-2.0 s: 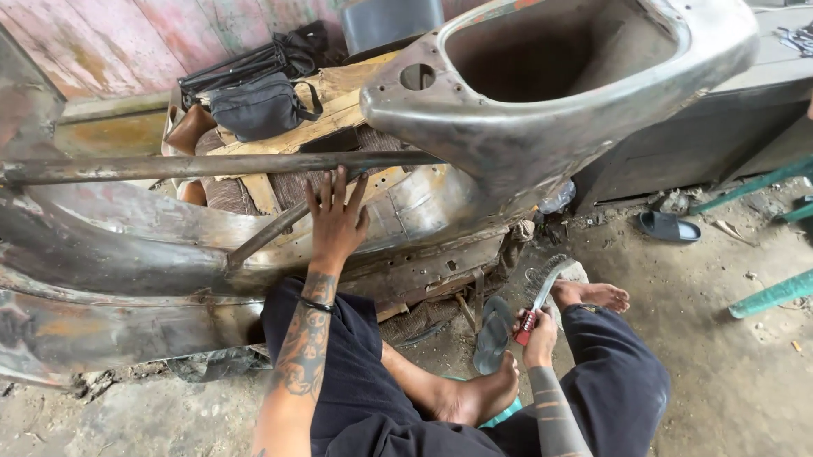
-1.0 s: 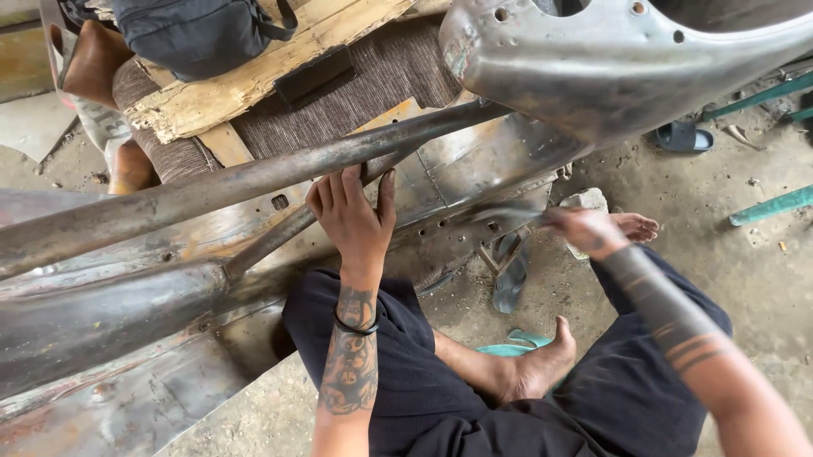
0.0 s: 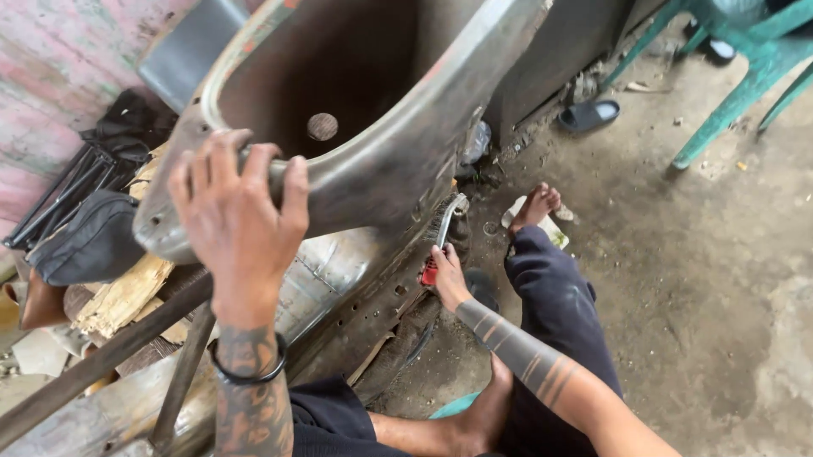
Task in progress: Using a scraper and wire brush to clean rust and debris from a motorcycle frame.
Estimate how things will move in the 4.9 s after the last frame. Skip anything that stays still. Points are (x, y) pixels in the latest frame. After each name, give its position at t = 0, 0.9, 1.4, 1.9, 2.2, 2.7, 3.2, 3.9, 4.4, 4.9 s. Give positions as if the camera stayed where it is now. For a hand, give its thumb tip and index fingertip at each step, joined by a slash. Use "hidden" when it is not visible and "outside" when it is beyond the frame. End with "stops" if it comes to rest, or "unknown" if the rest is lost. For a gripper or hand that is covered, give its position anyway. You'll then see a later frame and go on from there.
wire brush with red handle: (441, 242) (450, 253) (456, 252) (456, 252) (455, 255) (458, 251) (454, 252) (464, 249) (462, 250) (474, 246)
left hand: (301, 158)/(270, 152) (279, 147)/(259, 199) (274, 152)/(258, 200) (272, 150)/(260, 202) (271, 150)/(259, 202) (272, 150)/(260, 203) (272, 148)/(261, 200) (278, 145)/(269, 202) stops
right hand: (438, 249)/(444, 245) (451, 262)/(444, 267) (455, 262)/(451, 271) (455, 263)/(451, 272) (455, 262)/(453, 273) (457, 258)/(457, 269) (455, 262)/(453, 271) (469, 263)/(466, 271) (466, 266)/(464, 268) (474, 254)/(476, 264)

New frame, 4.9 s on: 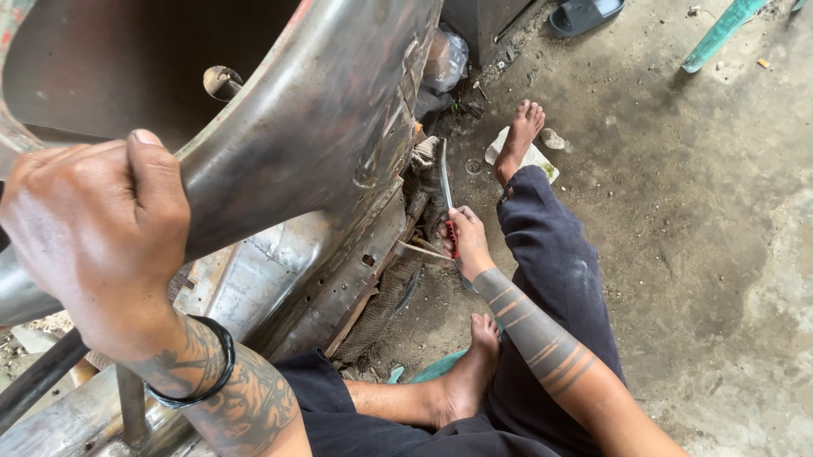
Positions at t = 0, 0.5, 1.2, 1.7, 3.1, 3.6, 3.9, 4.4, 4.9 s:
wire brush with red handle: (448, 201) (431, 203) (434, 206) (433, 204) (433, 204) (435, 204) (437, 201) (437, 202) (450, 194)

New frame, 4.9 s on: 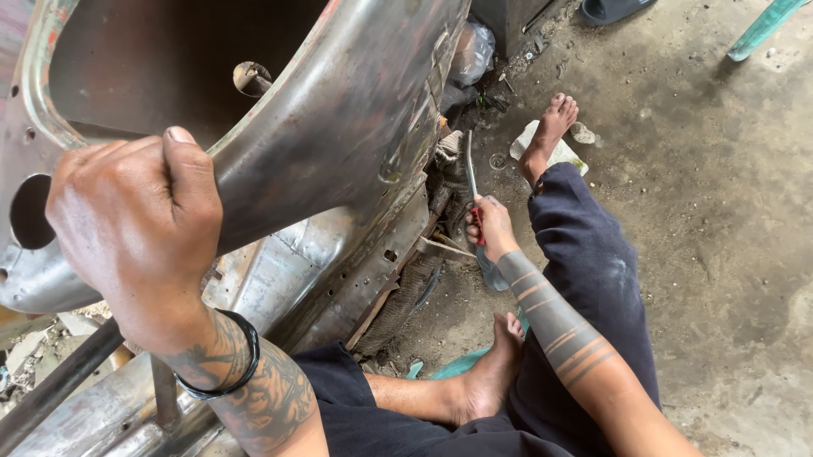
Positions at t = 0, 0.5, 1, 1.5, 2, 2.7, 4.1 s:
wire brush with red handle: (474, 190) (461, 194) (437, 223) (464, 174) (435, 201) (433, 261) (451, 265)
left hand: (166, 136)/(168, 214) (168, 135)/(167, 210) (169, 126)/(170, 199) (171, 134)/(174, 206) (174, 124)/(178, 199) (193, 133)/(202, 176) (177, 262)/(143, 304)
right hand: (476, 198)/(474, 210) (463, 203)/(460, 210) (437, 240)/(434, 249) (458, 189)/(452, 193) (434, 203)/(425, 206) (432, 276)/(433, 286) (458, 277)/(458, 282)

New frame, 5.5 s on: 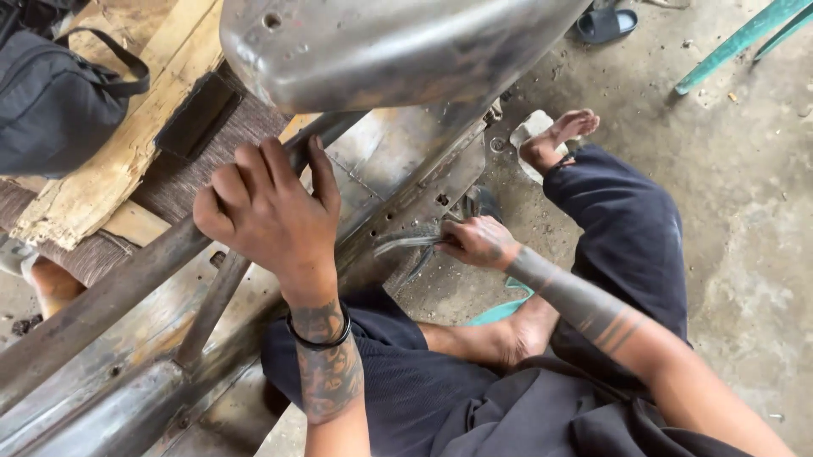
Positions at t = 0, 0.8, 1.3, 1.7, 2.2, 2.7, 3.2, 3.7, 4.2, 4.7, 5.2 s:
wire brush with red handle: (429, 241) (453, 196) (483, 150) (459, 182) (453, 199) (467, 188) (523, 180) (519, 184) (552, 122) (523, 118) outside
left hand: (306, 132)/(278, 170) (305, 136)/(270, 173) (305, 140)/(272, 176) (305, 141)/(278, 181) (304, 139)/(275, 178) (307, 151)/(274, 162) (303, 144)/(273, 164) (287, 143)/(275, 178) (285, 129)/(275, 171) (281, 119)/(275, 162) (273, 141)/(280, 172)
right hand: (440, 244)/(454, 238) (459, 201)/(450, 207) (474, 149)/(469, 158) (454, 184)/(444, 199) (448, 201)/(438, 212) (463, 189)/(458, 201) (524, 186)/(514, 188) (533, 203)/(525, 208) (564, 142)/(554, 170) (555, 133)/(542, 129) outside/(609, 24)

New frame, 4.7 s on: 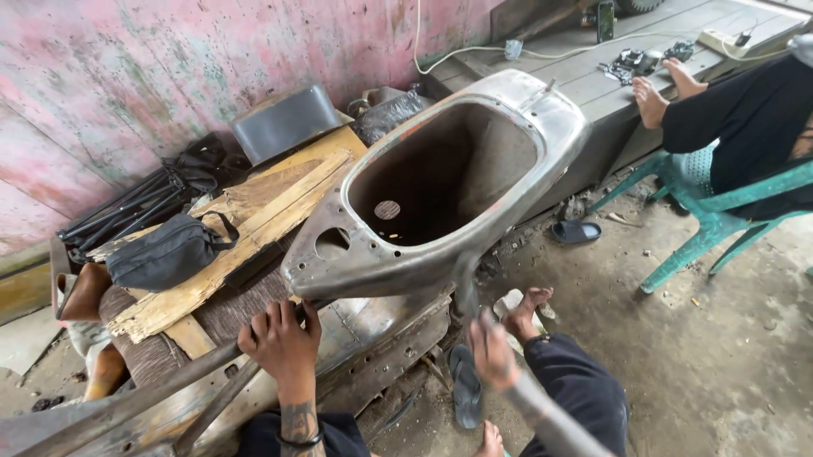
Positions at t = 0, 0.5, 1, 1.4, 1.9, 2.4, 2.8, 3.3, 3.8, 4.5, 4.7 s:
wire brush with red handle: (470, 305) (492, 234) (481, 267) (483, 309) (482, 262) (492, 254) (480, 324) (478, 275) (491, 255) (503, 245) (481, 278)
left hand: (301, 294)/(291, 316) (293, 305)/(292, 323) (292, 306)/(292, 321) (294, 306)/(291, 321) (293, 306)/(291, 323) (291, 307)/(295, 323) (294, 311)/(296, 314) (397, 256)/(382, 239) (406, 259)/(387, 247) stops
right hand: (491, 319)/(484, 314) (494, 263)/(481, 273) (483, 289)/(481, 303) (488, 323)/(483, 336) (485, 288)/(478, 299) (490, 274)/(486, 287) (483, 337)/(482, 351) (482, 301)/(477, 307) (486, 278)/(485, 284) (498, 264)/(490, 271) (480, 295)/(471, 304)

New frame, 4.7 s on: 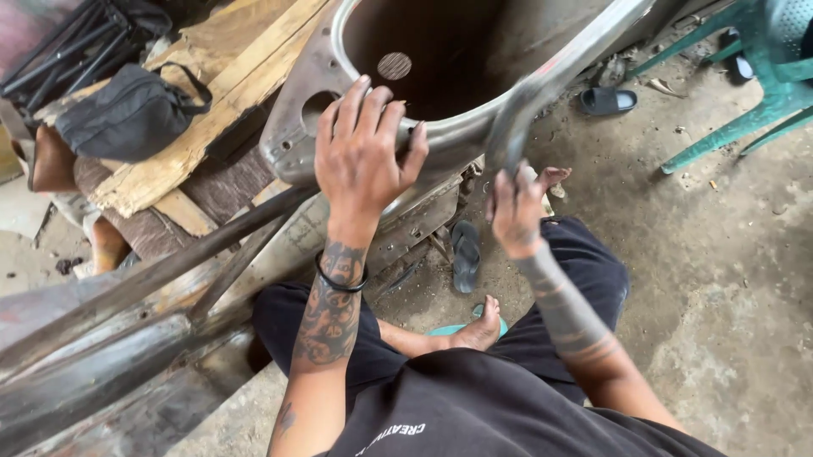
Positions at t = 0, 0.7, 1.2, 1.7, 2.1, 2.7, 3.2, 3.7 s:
wire brush with red handle: (511, 150) (616, 79) (608, 108) (518, 190) (523, 201) (575, 188) (521, 158) (517, 162)
left hand: (422, 125)/(400, 106) (420, 127)/(398, 115) (417, 128)/(395, 114) (410, 120)/(388, 109) stops
right hand: (507, 170)/(495, 180) (594, 106)/(580, 124) (591, 129)/(586, 140) (522, 201)/(518, 221) (528, 212)/(520, 232) (533, 192)/(530, 184) (498, 187)/(500, 188) (496, 185)/(498, 179)

